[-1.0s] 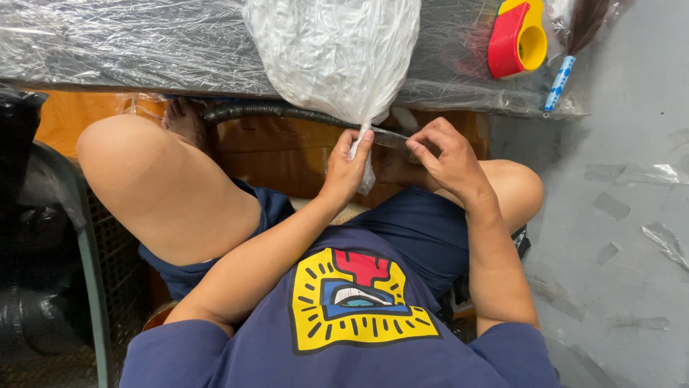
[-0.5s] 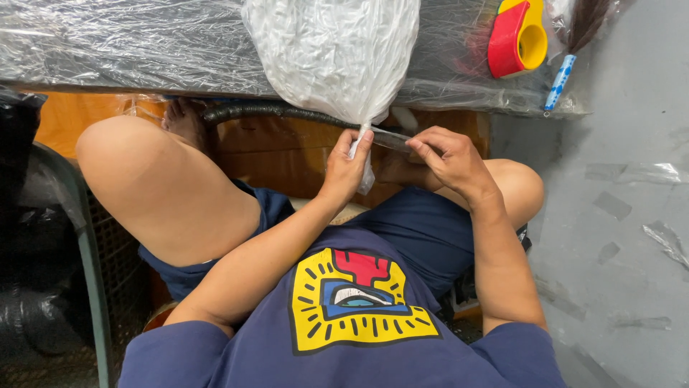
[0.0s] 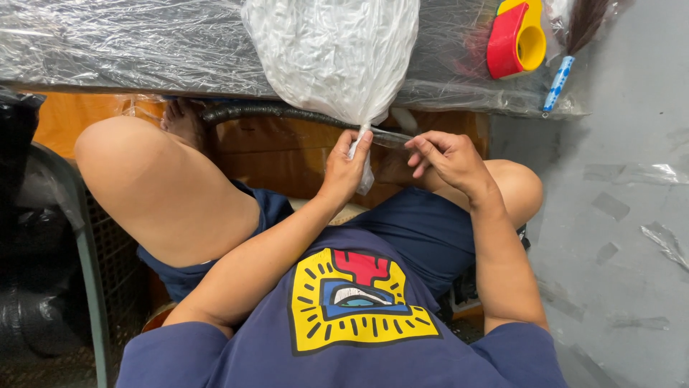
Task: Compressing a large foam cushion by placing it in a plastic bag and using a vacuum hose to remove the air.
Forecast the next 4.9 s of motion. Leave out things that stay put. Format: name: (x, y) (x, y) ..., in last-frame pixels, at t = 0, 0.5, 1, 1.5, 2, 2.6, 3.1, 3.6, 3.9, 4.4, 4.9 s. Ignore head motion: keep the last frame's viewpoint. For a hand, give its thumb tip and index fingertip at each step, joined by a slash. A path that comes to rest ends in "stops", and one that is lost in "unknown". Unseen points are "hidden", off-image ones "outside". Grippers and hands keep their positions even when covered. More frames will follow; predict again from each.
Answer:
white foam cushion in plastic bag: (331, 43) (331, 42) (331, 42) (330, 43) (331, 44) (327, 43) (328, 39) (331, 34) (335, 25) outside outside
strip of clear tape: (390, 137) (393, 133) (395, 132) (393, 135) (388, 135) (360, 132) (341, 129) (334, 134) hidden hidden hidden
left hand: (368, 134)/(368, 142) (368, 134)/(369, 141) (367, 133)/(369, 142) (366, 132)/(367, 142) (366, 130)/(369, 145) (364, 126)/(375, 142) (356, 129)/(368, 134) (360, 137)/(366, 135) (367, 140)/(368, 135) (359, 132)/(339, 125) (345, 131)/(355, 110)
right hand: (418, 137)/(408, 150) (416, 135)/(410, 126) (423, 136)/(423, 119) (418, 143)/(417, 134) (422, 149)/(406, 147) (378, 146)/(378, 140) (360, 136)/(364, 137) (337, 152)/(333, 117) (366, 119)/(360, 111) (369, 105)/(368, 101) (380, 87)/(379, 89)

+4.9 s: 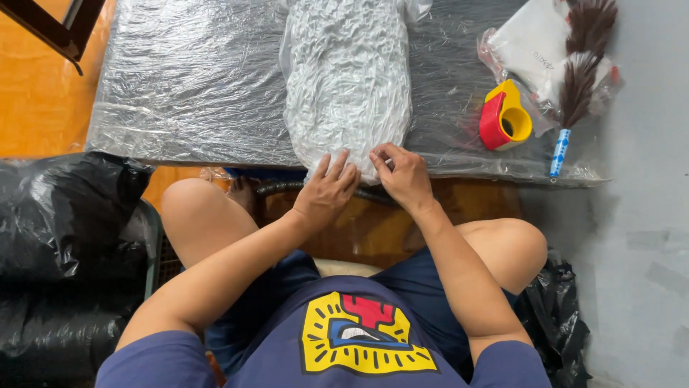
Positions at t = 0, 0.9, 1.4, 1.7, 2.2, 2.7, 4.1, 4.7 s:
white foam cushion in plastic bag: (348, 78) (344, 65) (341, 57) (337, 48) (339, 45) (342, 40) (340, 32) (345, 71)
left hand: (352, 190)/(358, 173) (341, 161)/(358, 145) (341, 147)/(349, 134) (345, 129)/(354, 94) (350, 133)/(364, 73) (351, 123)/(345, 88) (335, 109)/(336, 50) (344, 147)/(332, 113)
right hand: (373, 154)/(373, 156) (355, 175)/(362, 156) (353, 151)/(364, 122) (362, 133)/(372, 104) (362, 118)/(370, 98) (346, 138)/(352, 75) (356, 101)/(347, 45) (368, 139)/(357, 100)

